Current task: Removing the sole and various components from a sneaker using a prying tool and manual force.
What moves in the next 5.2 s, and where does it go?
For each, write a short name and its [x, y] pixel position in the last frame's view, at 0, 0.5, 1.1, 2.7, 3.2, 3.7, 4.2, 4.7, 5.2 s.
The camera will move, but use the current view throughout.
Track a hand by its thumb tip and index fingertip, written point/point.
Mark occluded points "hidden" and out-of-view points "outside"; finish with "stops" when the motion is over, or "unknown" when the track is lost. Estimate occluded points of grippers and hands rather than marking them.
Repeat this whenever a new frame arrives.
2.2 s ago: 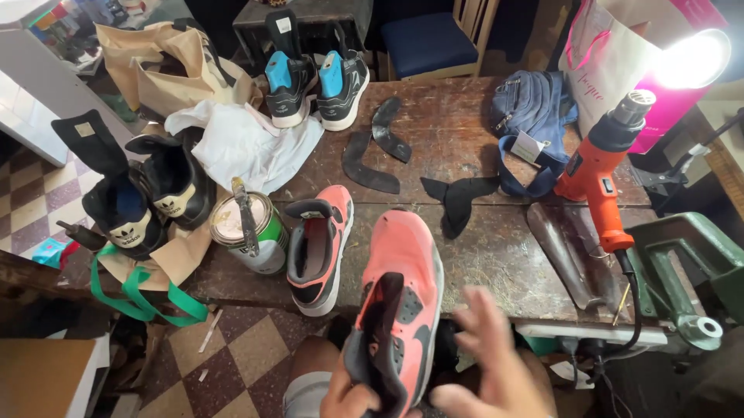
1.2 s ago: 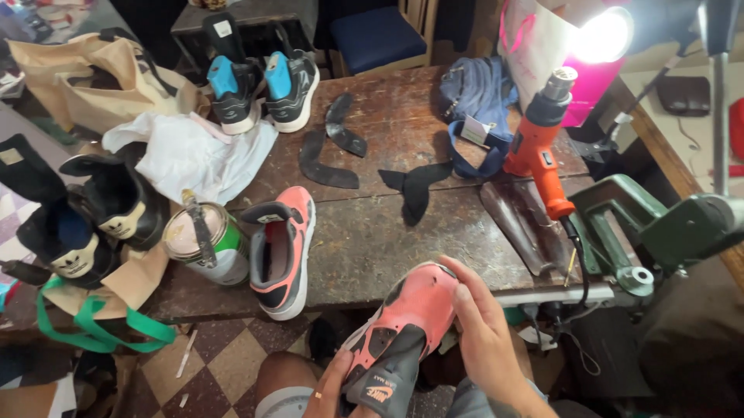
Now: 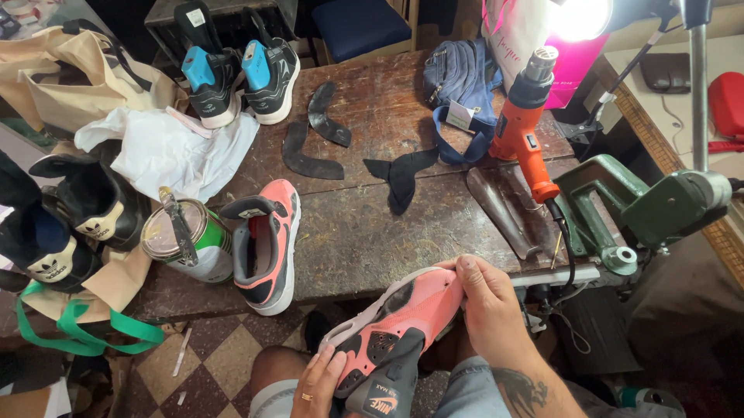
pink and grey Nike sneaker with loose sole: [395, 330] [394, 325] [389, 302] [374, 356] [393, 360] [412, 360] [418, 365] [427, 350] [425, 349]
left hand: [355, 396]/[340, 355] [357, 384]/[383, 369] [378, 379]/[374, 332] [265, 310]/[334, 282] [312, 318]/[376, 286] [332, 303]/[395, 280] [341, 302]/[404, 287] [380, 340]/[388, 270] [388, 320]/[399, 313]
right hand: [463, 258]/[431, 273] [455, 263]/[428, 250] [391, 369]/[432, 273] [480, 314]/[400, 305] unknown

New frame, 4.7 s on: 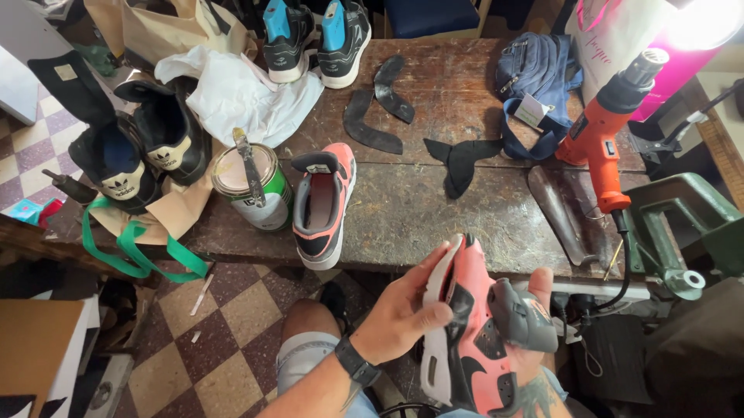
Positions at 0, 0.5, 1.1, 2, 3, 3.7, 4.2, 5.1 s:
pink and grey Nike sneaker with loose sole: [470, 331] [468, 330] [445, 307] [431, 379] [426, 398] [425, 404] [426, 387] [446, 291]
left hand: [443, 307]/[449, 246] [442, 293]/[451, 289] [415, 261]/[418, 272] [423, 327]/[419, 340] [413, 345]/[404, 338] [405, 369]/[438, 327] [405, 347]/[421, 321] [453, 321]/[435, 230]
right hand: [544, 278]/[529, 319] [545, 264]/[526, 295] [455, 311]/[445, 299] [441, 417]/[435, 343] [458, 413]/[406, 369] outside/[437, 407] [454, 397]/[424, 381] [466, 295]/[466, 272]

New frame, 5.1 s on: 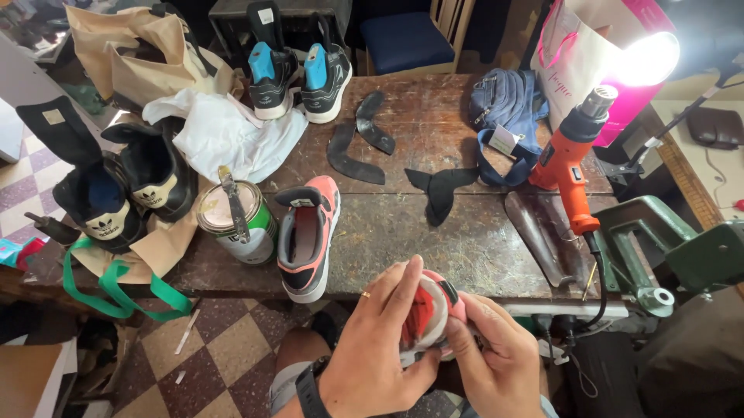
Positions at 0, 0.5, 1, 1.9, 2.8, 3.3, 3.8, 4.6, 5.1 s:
pink and grey Nike sneaker with loose sole: [430, 319] [425, 321] [419, 329] [431, 362] [427, 396] [426, 397] [442, 365] [433, 359] [421, 336]
left hand: [438, 349]/[416, 260] [441, 340]/[421, 269] [433, 348]/[421, 277] [435, 353]/[426, 305] [418, 319]/[427, 335] [423, 309]/[433, 329] [453, 345]/[456, 315] [437, 403]/[445, 316] [436, 369]/[413, 291]
right hand: [449, 322]/[449, 300] [450, 333]/[443, 304] [445, 338]/[438, 313] [436, 337]/[431, 332] [442, 346]/[454, 377] [448, 350]/[449, 377] [463, 360]/[439, 368] [458, 381]/[442, 395] [507, 345]/[473, 314]

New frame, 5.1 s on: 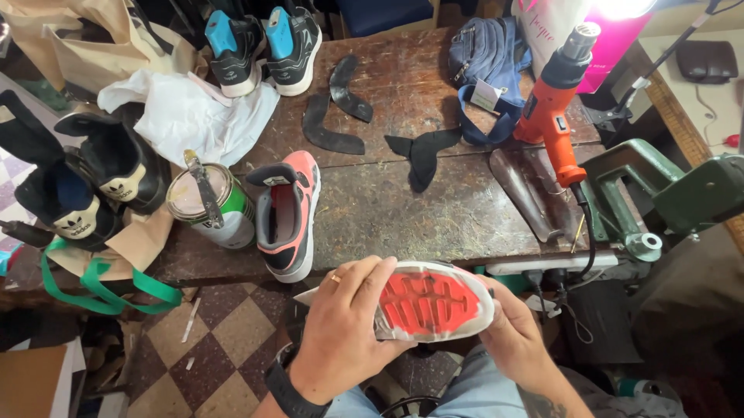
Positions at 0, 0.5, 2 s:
pink and grey Nike sneaker with loose sole: [405, 304] [419, 292] [418, 290]
left hand: [421, 335]/[392, 261] [365, 350]/[327, 268] [361, 335]/[337, 277]
right hand: [491, 305]/[457, 278] [507, 275]/[480, 248] [505, 266]/[489, 245]

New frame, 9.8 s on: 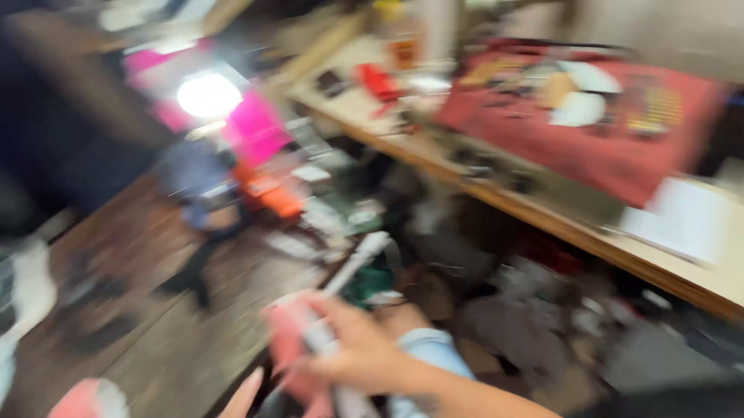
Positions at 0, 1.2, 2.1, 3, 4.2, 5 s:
pink and grey Nike sneaker with loose sole: [312, 360] outside outside outside outside outside
left hand: outside/[243, 376] outside outside outside outside outside
right hand: [291, 368]/[290, 305] outside/[196, 414] outside outside [190, 366]/[222, 392] [197, 387]/[202, 414]

